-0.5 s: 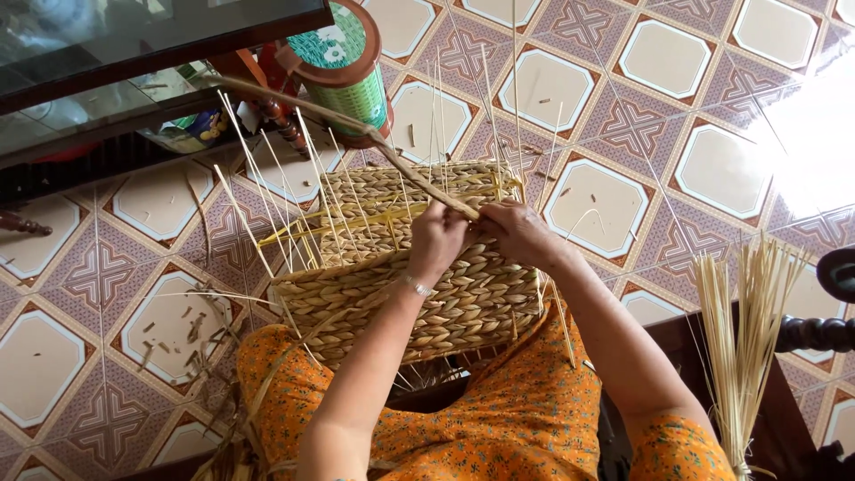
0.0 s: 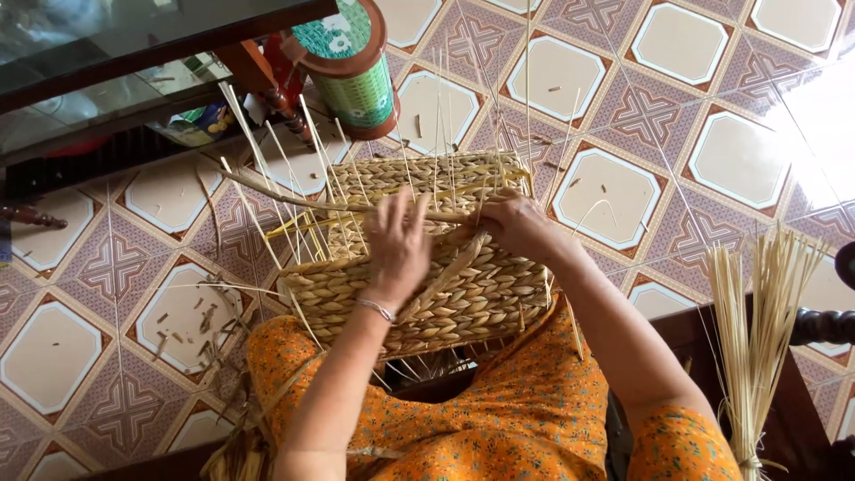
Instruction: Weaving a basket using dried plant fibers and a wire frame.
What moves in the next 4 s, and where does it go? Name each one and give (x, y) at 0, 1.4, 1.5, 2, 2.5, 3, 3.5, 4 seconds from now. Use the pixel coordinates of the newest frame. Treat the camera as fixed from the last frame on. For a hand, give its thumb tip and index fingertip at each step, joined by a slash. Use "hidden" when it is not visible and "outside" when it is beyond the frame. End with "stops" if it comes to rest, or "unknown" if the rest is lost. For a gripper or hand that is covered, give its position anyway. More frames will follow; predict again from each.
long dried fiber strand: (341, 207) (353, 264) (351, 258) (355, 258) (357, 254) (356, 261) (337, 178) (340, 206)
long dried fiber strand: (407, 311) (364, 212) (358, 177) (359, 244) (333, 222) (336, 273) (328, 267) (335, 266)
left hand: (440, 231)/(438, 203) (450, 228)/(452, 222) (445, 214)/(446, 223) (413, 226)/(434, 230) (390, 246)/(387, 227) (371, 275)/(353, 256) (414, 242)/(419, 234) (425, 242)/(439, 251)
right hand: (473, 223)/(471, 225) (465, 222)/(467, 221) (466, 223)/(468, 222) (459, 217)/(459, 215) (450, 230)/(456, 228) (447, 210)/(453, 198) (447, 222)/(446, 223) (443, 224)/(445, 224)

